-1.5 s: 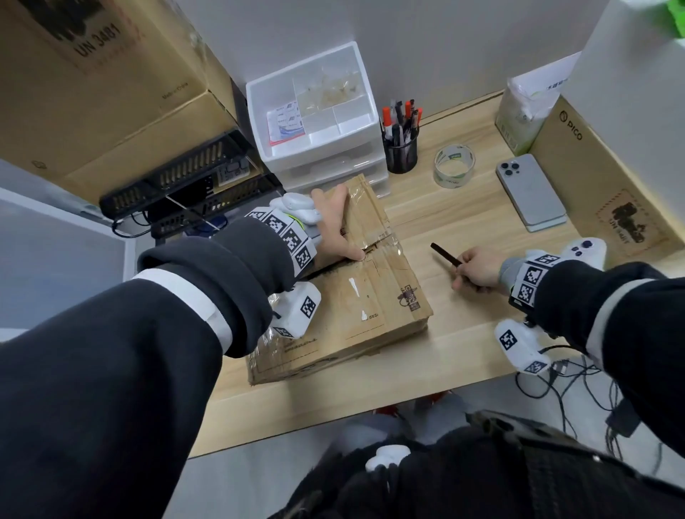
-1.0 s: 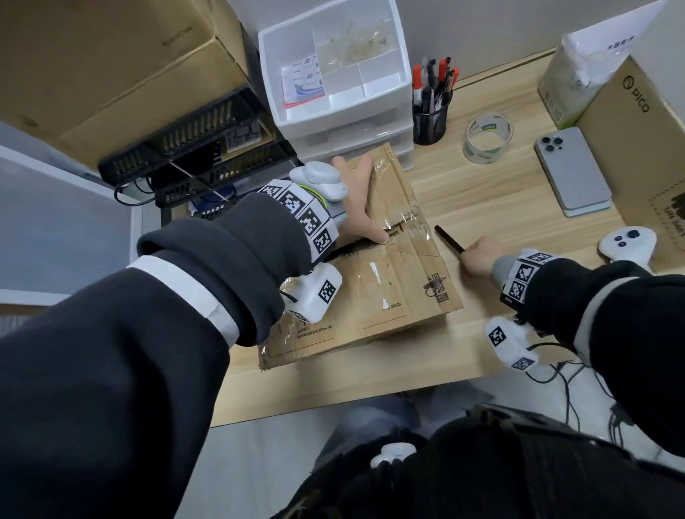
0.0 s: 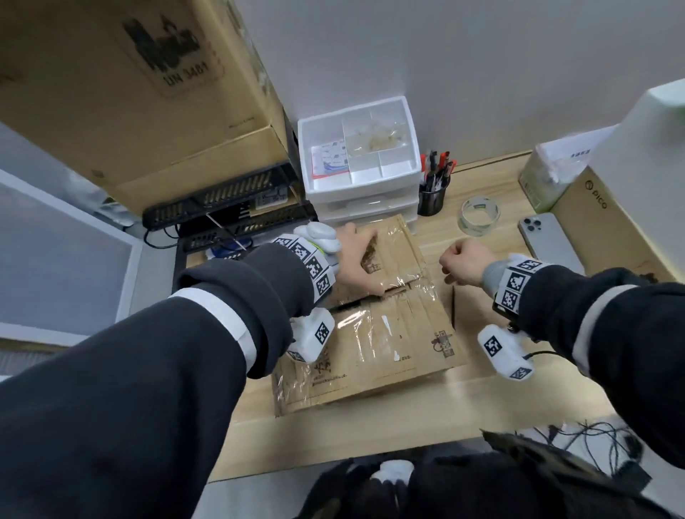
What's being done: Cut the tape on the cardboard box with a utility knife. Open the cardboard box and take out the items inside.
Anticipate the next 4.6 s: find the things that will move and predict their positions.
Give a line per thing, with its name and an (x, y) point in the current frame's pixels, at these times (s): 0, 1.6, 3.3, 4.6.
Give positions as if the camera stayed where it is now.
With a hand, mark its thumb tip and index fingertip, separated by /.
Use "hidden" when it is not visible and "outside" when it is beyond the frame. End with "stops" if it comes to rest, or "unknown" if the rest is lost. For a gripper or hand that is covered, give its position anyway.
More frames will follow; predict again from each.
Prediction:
taped brown cardboard box: (366, 321) (342, 322) (316, 319) (370, 340)
left hand: (388, 295)/(373, 233) (268, 257)/(258, 259) (218, 279)/(202, 248) (340, 329)/(341, 301)
right hand: (446, 256)/(443, 259) (372, 253)/(381, 242) (368, 311)/(359, 289) (499, 377)/(476, 346)

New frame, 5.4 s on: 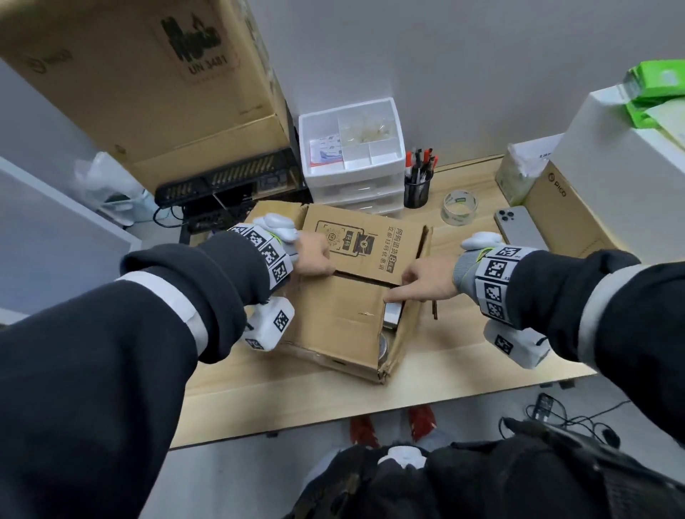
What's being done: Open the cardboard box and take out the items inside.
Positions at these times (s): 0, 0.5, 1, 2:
taped brown cardboard box: (348, 294) (369, 293) (379, 289) (383, 328)
left hand: (329, 265)/(315, 274) (317, 316)/(304, 308) (348, 312)/(329, 315) (356, 379)/(353, 354)
right hand: (379, 296)/(415, 299) (424, 276)/(443, 279) (429, 267)/(442, 268) (390, 308)/(401, 306)

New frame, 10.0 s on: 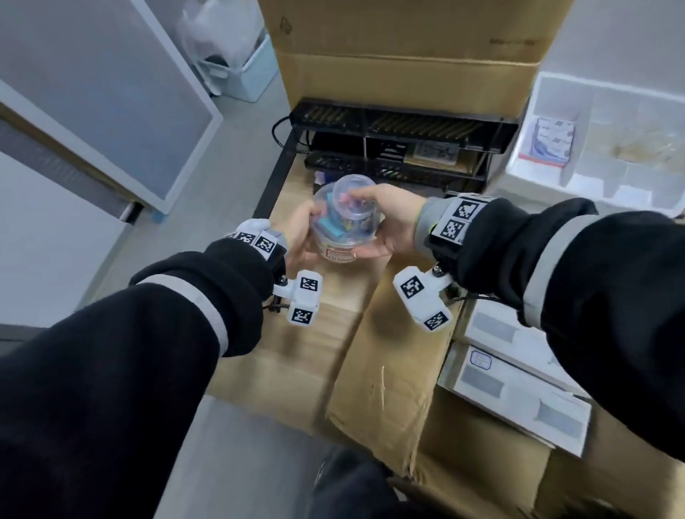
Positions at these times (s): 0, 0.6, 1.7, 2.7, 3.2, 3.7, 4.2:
large clear jar of colorful clips: (342, 230) (338, 226) (318, 213) stops
small clear tub of colorful clips: (353, 199) (341, 196) (317, 196) stops
stack of white and blue slim boxes: (519, 399) (519, 399) (519, 399) (519, 399) (504, 394) (509, 400) (559, 415)
left hand: (322, 213)/(338, 227) (343, 186)/(337, 213) (306, 230)/(299, 241) (512, 379)/(478, 355) (490, 384)/(464, 366) (491, 382)/(491, 381) (538, 369)/(512, 370)
right hand: (343, 199)/(348, 212) (327, 196)/(344, 210) (368, 180)/(366, 196) (567, 394)/(579, 395) (544, 381)/(542, 390) (547, 402)/(555, 409) (621, 458)/(652, 482)

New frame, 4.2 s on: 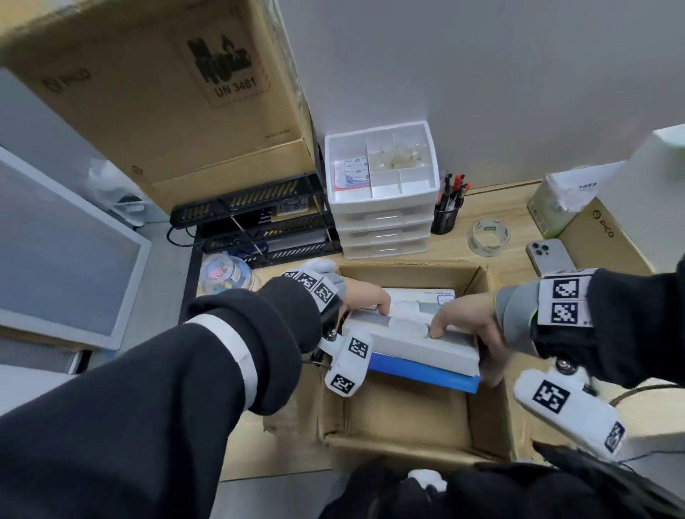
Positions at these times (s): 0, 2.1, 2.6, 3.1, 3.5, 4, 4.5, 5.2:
stack of white and blue slim boxes: (412, 345) (290, 264) (293, 261) stops
stack of white slim boxes: (417, 301) (417, 301) (417, 301) (417, 301) (417, 301) (417, 301) (403, 308) (405, 305)
left hand: (383, 319)/(373, 329) (277, 291)/(269, 288) unknown

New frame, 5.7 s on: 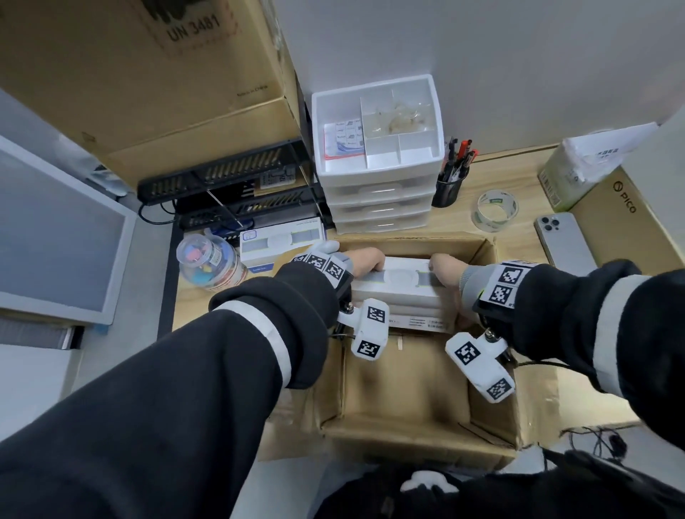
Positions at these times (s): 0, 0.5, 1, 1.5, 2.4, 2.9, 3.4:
stack of white slim boxes: (405, 291) (385, 222) (260, 183) (261, 218) stops
left hand: (370, 275)/(367, 272) (349, 189)/(335, 200) (222, 162)/(214, 179) (237, 208)/(234, 226) (241, 212)/(234, 231) (237, 219)/(235, 239) (241, 226)/(233, 243)
right hand: (438, 267)/(435, 277) (414, 192)/(427, 213) (282, 182)/(295, 175) (283, 204)/(282, 205) (279, 209)/(287, 212) unknown

